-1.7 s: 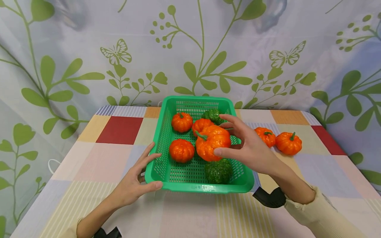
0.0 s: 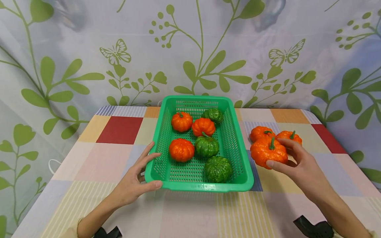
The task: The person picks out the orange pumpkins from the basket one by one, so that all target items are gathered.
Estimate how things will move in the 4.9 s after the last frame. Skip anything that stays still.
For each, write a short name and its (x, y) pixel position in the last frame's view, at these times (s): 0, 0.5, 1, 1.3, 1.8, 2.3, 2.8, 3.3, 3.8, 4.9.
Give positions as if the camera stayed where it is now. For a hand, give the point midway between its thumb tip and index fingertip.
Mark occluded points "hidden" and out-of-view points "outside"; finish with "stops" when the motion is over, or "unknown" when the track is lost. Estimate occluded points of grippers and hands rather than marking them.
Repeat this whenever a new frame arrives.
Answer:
right hand: (277, 149) (278, 152) (280, 154) (279, 154) (280, 154) (280, 156) (279, 155) (280, 152) (271, 151) (222, 134)

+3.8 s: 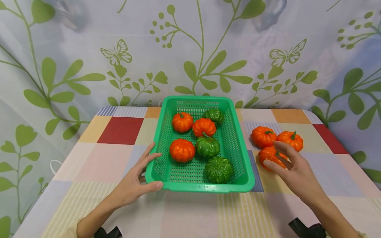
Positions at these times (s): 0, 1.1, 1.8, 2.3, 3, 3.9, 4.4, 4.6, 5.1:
right hand: (272, 151) (223, 134) (188, 133) (180, 140) (178, 146) (180, 151) (180, 154) (180, 153) (177, 145)

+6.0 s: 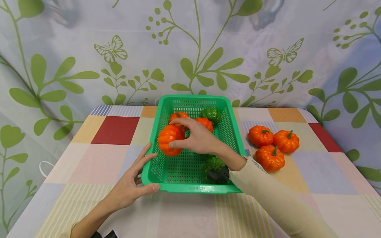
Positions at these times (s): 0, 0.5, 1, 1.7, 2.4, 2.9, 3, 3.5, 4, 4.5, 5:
orange pumpkin: (171, 140) (177, 134) (190, 131) (210, 133) (223, 136) (230, 139) (235, 138) (254, 138) (278, 144) (296, 150) (301, 151)
right hand: (171, 135) (181, 130) (194, 125) (218, 131) (227, 135) (234, 138) (238, 137) (259, 135) (283, 142) (302, 148) (310, 149)

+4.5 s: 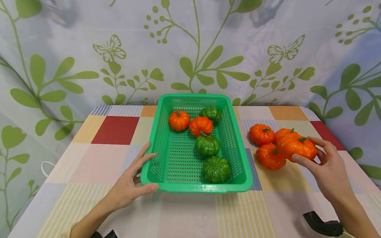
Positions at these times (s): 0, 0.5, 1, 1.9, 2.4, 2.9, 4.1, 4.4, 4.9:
orange pumpkin: (297, 149) (303, 149) (303, 156) (300, 161) stops
right hand: (303, 147) (312, 148) (309, 154) (307, 161) (308, 158) (309, 158) (313, 147) (293, 146) (261, 144)

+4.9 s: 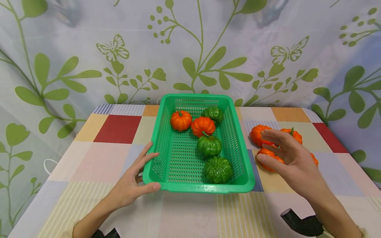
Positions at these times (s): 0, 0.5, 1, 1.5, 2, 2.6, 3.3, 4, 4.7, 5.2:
orange pumpkin: (204, 127) (204, 127) (204, 127) (204, 127) (202, 126) (202, 127) (202, 127) (202, 125) (198, 121) (197, 122)
right hand: (263, 145) (235, 128) (215, 116) (203, 118) (203, 123) (206, 124) (205, 124) (204, 120) (204, 116) (202, 116)

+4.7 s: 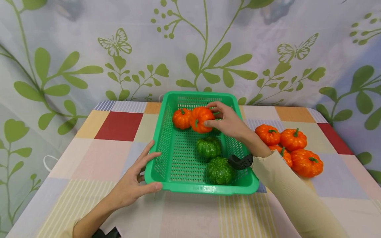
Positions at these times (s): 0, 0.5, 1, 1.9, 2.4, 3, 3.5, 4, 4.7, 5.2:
orange pumpkin: (202, 120) (201, 120) (203, 121) (210, 125) (225, 130) (239, 141) (262, 155) (280, 170) (284, 184) (284, 186)
right hand: (207, 114) (205, 115) (209, 112) (219, 119) (229, 124) (244, 138) (266, 151) (286, 167) (290, 181) (290, 183)

